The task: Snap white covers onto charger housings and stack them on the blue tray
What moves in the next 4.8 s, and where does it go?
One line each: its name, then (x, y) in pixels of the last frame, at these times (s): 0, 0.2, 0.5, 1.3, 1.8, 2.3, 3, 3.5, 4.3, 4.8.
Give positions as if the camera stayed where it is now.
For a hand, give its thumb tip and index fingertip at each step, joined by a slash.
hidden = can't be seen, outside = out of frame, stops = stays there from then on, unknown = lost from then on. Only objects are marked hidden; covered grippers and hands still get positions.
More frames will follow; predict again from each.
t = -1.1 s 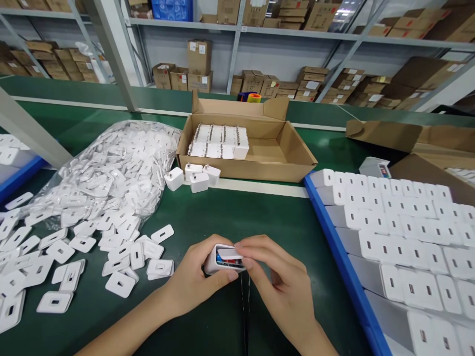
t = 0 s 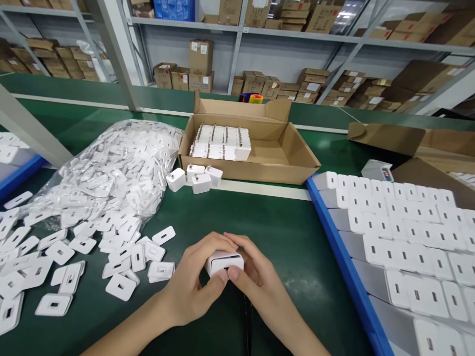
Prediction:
white charger housing: (224, 262) (224, 260) (223, 261) (227, 271) (225, 265) (225, 263) (227, 267) (233, 279) (230, 267) (225, 265)
white slotted charger cover: (226, 265) (227, 262) (240, 257) (237, 264) (236, 262) (234, 253) (235, 255) (242, 257) (238, 252) (234, 258)
left hand: (231, 265)/(239, 257) (234, 265)/(239, 254) (244, 282)/(248, 246) (242, 293)/(227, 269) (240, 280)/(220, 261) (240, 282)/(232, 264) (242, 284)/(232, 269) (241, 298)/(244, 275) (244, 284)/(232, 273) (245, 275)/(230, 267)
right hand: (227, 261)/(220, 236) (229, 260)/(223, 236) (245, 248)/(231, 230) (232, 253)/(227, 260) (231, 260)/(222, 253) (236, 249)/(228, 256) (237, 253)/(228, 262) (236, 247)/(229, 260) (244, 253)/(231, 251) (228, 274)/(218, 252)

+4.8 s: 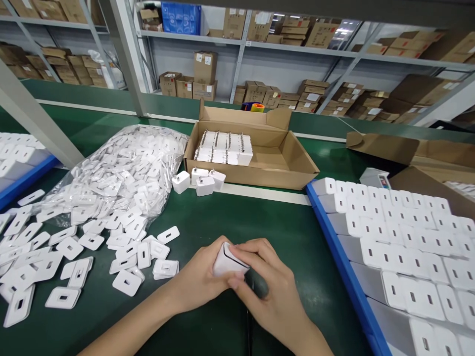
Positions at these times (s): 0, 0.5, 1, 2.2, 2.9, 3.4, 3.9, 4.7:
white charger housing: (229, 262) (221, 268) (228, 259) (237, 251) (235, 249) (234, 253) (232, 250) (236, 246)
white slotted charger cover: (237, 255) (225, 248) (230, 269) (238, 259) (237, 256) (235, 260) (232, 252) (238, 246)
left hand: (247, 272)/(233, 265) (228, 240)/(230, 264) (224, 263)/(227, 251) (240, 252)/(238, 240) (237, 256)/(232, 239) (235, 251)/(227, 241) (232, 242)/(218, 234) (237, 257)/(224, 232)
right hand: (232, 271)/(222, 249) (224, 275)/(218, 254) (240, 253)/(221, 246) (243, 244)/(233, 245) (240, 243)/(234, 242) (237, 246)/(233, 250) (234, 246)/(229, 241) (241, 240)/(235, 235)

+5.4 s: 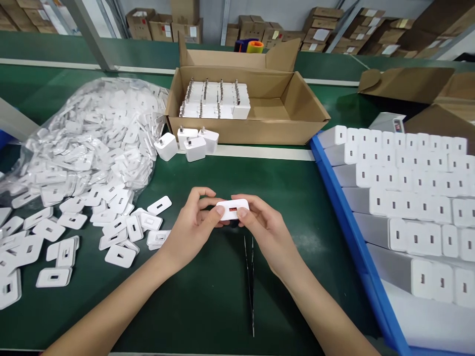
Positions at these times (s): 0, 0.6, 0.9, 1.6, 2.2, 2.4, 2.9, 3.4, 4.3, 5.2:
white charger housing: (232, 209) (231, 212) (229, 215) (228, 214) (229, 218) (232, 214) (226, 226) (239, 215) (260, 206) (254, 204)
white slotted charger cover: (232, 209) (231, 212) (229, 215) (229, 218) (230, 225) (234, 221) (215, 220) (241, 219) (257, 210) (252, 205)
left hand: (229, 202)/(216, 198) (230, 204)/(217, 202) (231, 210)/(219, 203) (235, 219)/(224, 207) (234, 219)/(220, 205) (236, 219)/(218, 201) (227, 196)/(219, 214) (241, 228)/(236, 198) (231, 222)/(237, 200) (240, 237)/(247, 221)
right hand: (234, 204)/(229, 200) (234, 206)/(228, 209) (232, 209)/(227, 207) (229, 214)/(225, 206) (234, 213)/(231, 209) (238, 208)/(234, 202) (227, 229)/(228, 226) (241, 205)/(249, 215) (271, 196)/(275, 206) (260, 198)/(260, 196)

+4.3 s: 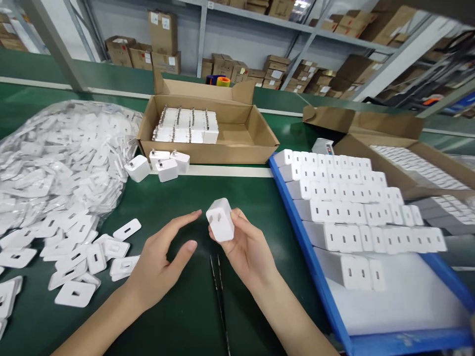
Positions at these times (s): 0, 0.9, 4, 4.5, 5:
white charger housing: (220, 220) (219, 218) (395, 288) (395, 287) (392, 279)
white slotted charger cover: (217, 223) (218, 219) (396, 290) (396, 288) (394, 280)
left hand: (196, 237)/(202, 215) (204, 251)/(213, 234) unknown
right hand: (228, 210)/(234, 218) (225, 211)/(224, 210) (372, 300)/(392, 287) (364, 288)/(384, 280) (368, 293)/(359, 268)

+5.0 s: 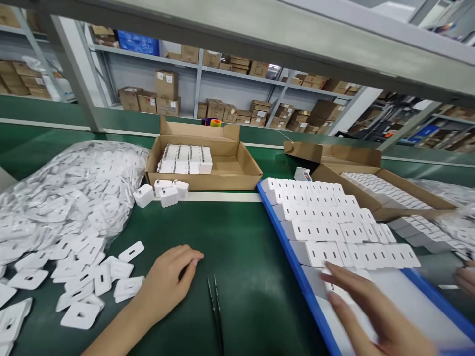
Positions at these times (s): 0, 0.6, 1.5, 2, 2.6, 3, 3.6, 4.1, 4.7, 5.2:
white charger housing: (361, 289) (356, 279) stops
white slotted charger cover: (363, 290) (359, 280) stops
white charger housing: (169, 196) (165, 193) (118, 210) (173, 248) (189, 258) (188, 259) (194, 262) (193, 263) (191, 263) (183, 264)
white slotted charger cover: (129, 288) (129, 288) (136, 282) (179, 276) (209, 240) (208, 244) (200, 249) (199, 248) (199, 249) (189, 247)
left hand: (194, 257)/(204, 261) (156, 221)/(148, 209) (138, 207)/(136, 199) (184, 248)/(181, 235) (199, 268)/(205, 245) (202, 277)/(184, 253) (207, 268)/(193, 248) (202, 268)/(193, 248) (198, 270)/(192, 249) (193, 265)/(184, 248)
right hand: (329, 292)/(323, 273) (158, 192)/(166, 183) (138, 325)/(135, 307) (182, 275)/(172, 272) (207, 236)/(202, 242) (208, 235)/(201, 240) (205, 249)/(193, 244) (205, 249)/(196, 245) (205, 249)/(194, 246) (194, 268)/(175, 250)

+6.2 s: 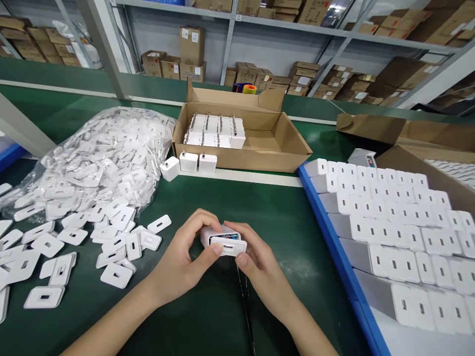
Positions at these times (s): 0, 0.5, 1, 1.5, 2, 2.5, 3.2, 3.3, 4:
white charger housing: (220, 237) (225, 246) (233, 240) (234, 241) (232, 240) (233, 238) (232, 240) stops
white slotted charger cover: (229, 246) (230, 254) (235, 252) (237, 254) (235, 253) (239, 248) (237, 257) stops
left hand: (221, 239)/(222, 235) (227, 252)/(231, 245) (233, 253)/(228, 227) (238, 256)/(230, 230) (233, 253)/(230, 230) (239, 254)/(230, 228) (236, 252)/(230, 228) (237, 252)/(231, 227) (238, 255)/(225, 236)
right hand: (234, 250)/(221, 225) (232, 240)/(224, 234) (241, 236)/(234, 231) (240, 241)/(234, 232) (237, 238)/(232, 230) (243, 234)/(235, 230) (238, 245)/(236, 231) stops

